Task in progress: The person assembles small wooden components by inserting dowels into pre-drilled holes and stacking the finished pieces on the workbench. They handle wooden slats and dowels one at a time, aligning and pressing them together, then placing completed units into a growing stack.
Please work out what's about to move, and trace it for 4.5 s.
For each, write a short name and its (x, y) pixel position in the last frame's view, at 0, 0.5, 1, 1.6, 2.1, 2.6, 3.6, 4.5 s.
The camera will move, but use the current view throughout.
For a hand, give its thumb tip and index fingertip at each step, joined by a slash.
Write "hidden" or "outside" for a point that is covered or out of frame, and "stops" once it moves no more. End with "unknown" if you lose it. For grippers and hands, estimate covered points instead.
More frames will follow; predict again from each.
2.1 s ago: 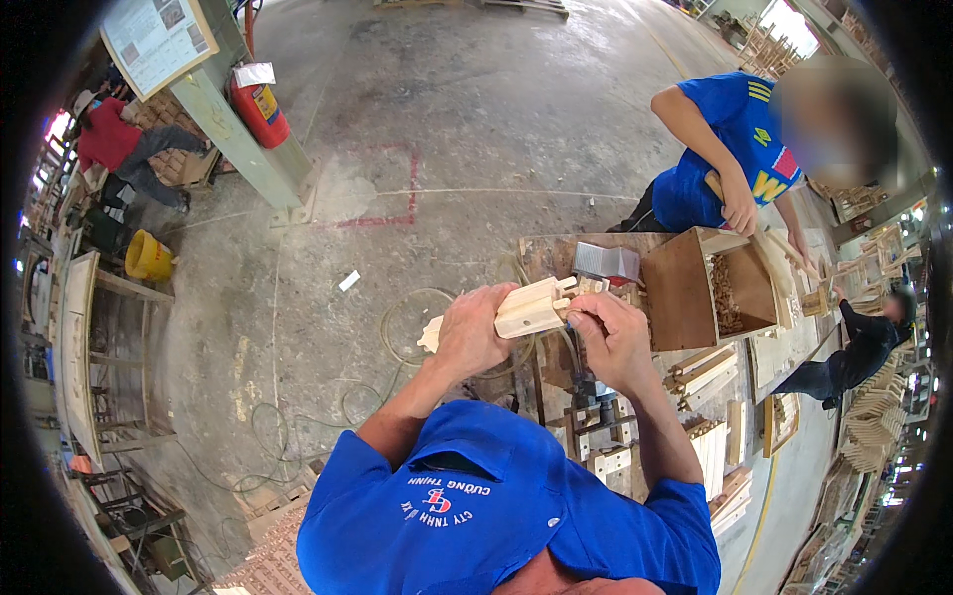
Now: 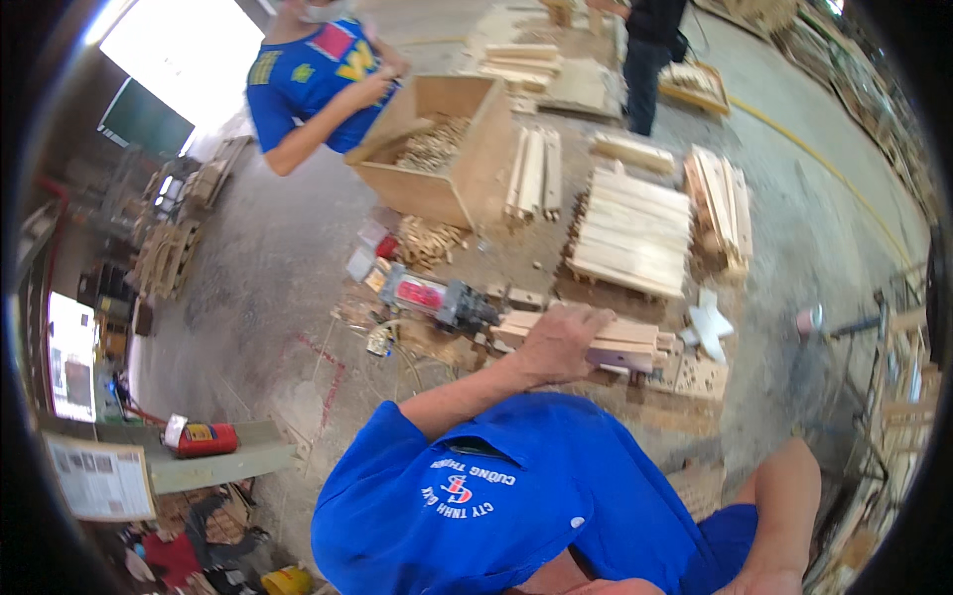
metal air valve lever: (380, 342) (380, 342) (380, 342) (380, 342) (380, 342) (380, 342) (365, 328) (369, 318)
left hand: (595, 359)/(611, 315) (614, 357)/(618, 308) (598, 356)/(607, 315) (598, 361)/(604, 317) (575, 353)/(578, 316) (578, 351)/(585, 320) (367, 314)/(368, 321) (370, 309)/(367, 316)

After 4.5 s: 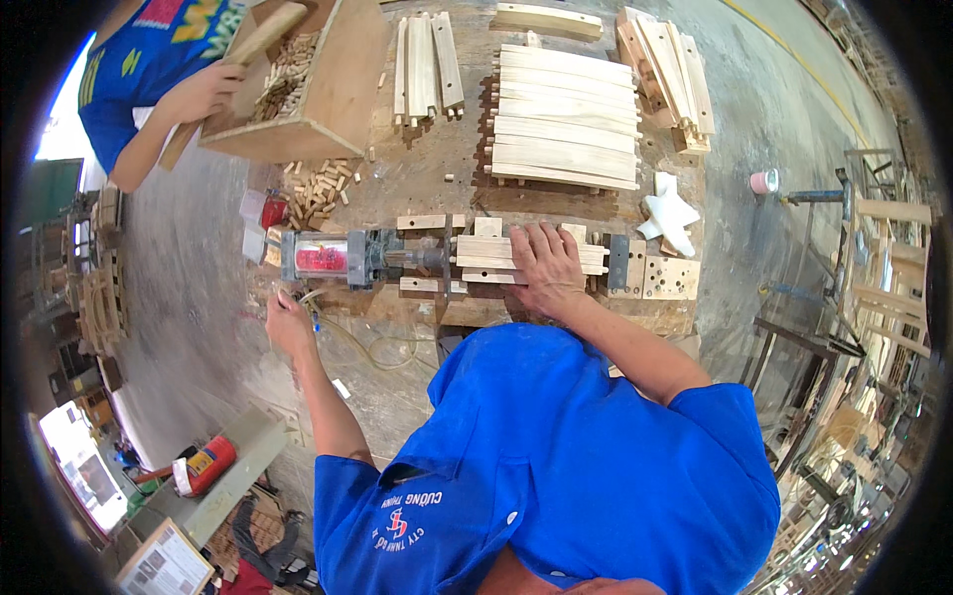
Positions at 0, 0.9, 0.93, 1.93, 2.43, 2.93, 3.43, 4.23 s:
pair of doweled wooden slats: (530, 256) (527, 256) (528, 254) (526, 205) (531, 233) (544, 217) (593, 163) (624, 118)
metal air valve lever: (283, 302) (285, 310) (285, 307) (286, 305) (294, 312) (303, 321) stops
left hand: (281, 288)/(283, 296) (279, 294)/(283, 299) (279, 292)/(283, 297) (286, 288)/(273, 292) (335, 238)/(340, 227) (519, 233)/(534, 222) (580, 216)/(574, 189) (516, 230)/(514, 217)
right hand: (512, 286)/(515, 227) (521, 287)/(522, 231) (522, 286)/(523, 231) (550, 241)/(558, 196) (573, 246)/(564, 219) (581, 230)/(558, 195) (591, 172)/(597, 158) (614, 121)/(648, 117)

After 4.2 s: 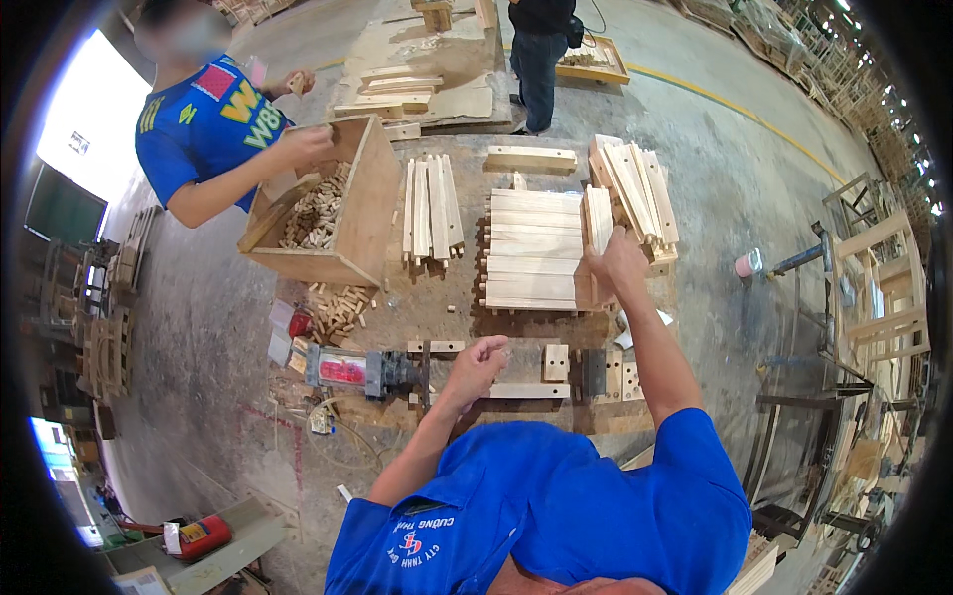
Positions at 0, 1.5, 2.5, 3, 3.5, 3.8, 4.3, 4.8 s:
pair of doweled wooden slats: (415, 208) (415, 208) (395, 208) (520, 293) (534, 324) (528, 324) (508, 322) (485, 326)
left hand: (507, 352)/(507, 342) (452, 234)/(410, 214) (421, 241)/(411, 227) (515, 365)/(504, 311) (527, 353)/(524, 317) (508, 348)/(509, 318) (502, 353)/(489, 312) (474, 352)/(484, 323)
right hand: (587, 249)/(617, 240) (637, 295)/(652, 278) (614, 378)/(624, 363) (517, 332)/(522, 307) (539, 346)/(535, 320) (544, 340)/(549, 312) (524, 335)/(523, 315) (522, 365)/(489, 362)

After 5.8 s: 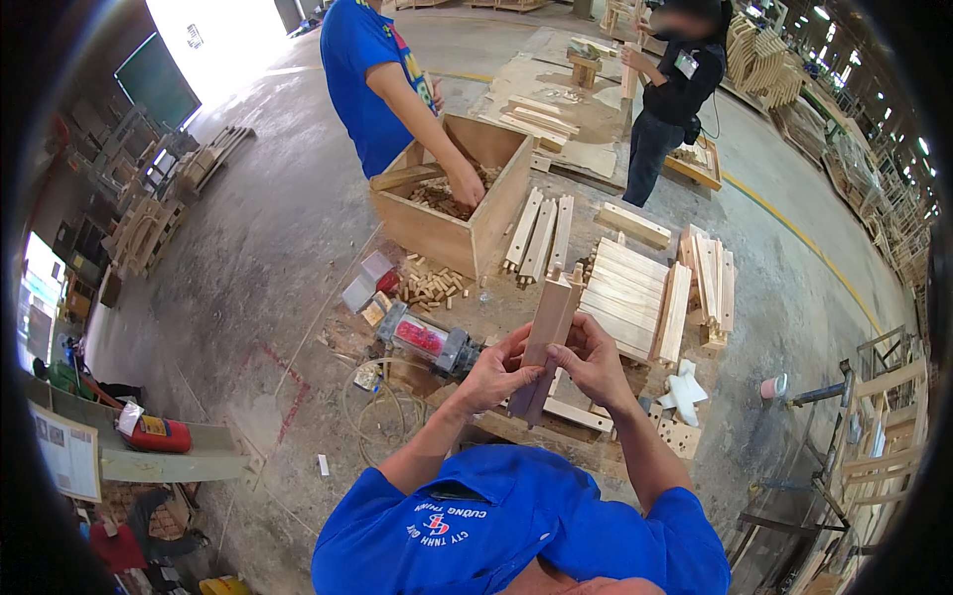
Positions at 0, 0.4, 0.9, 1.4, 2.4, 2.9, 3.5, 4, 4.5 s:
pair of doweled wooden slats: (545, 348) (502, 338) (456, 322) (368, 306) (343, 321) (351, 318) (388, 328) (440, 356) (499, 377)
small wooden dowel: hidden hidden hidden hidden hidden (472, 182) (487, 282) (529, 326) (541, 343)
left hand: (543, 372)/(539, 325) (499, 362)/(495, 306) (453, 348)/(447, 293) (382, 324)/(364, 297) (362, 340)/(340, 317) (366, 340)/(344, 312) (400, 359)/(378, 319) (446, 385)/(428, 338) (497, 403)/(498, 351)
right hand: (550, 347)/(554, 322) (506, 341)/(512, 308) (454, 326)/(461, 294) (396, 272)/(395, 261) (447, 197)/(447, 202) (467, 161)/(461, 167) (483, 262)/(480, 273) (532, 317)/(532, 316) (554, 342)/(551, 338)

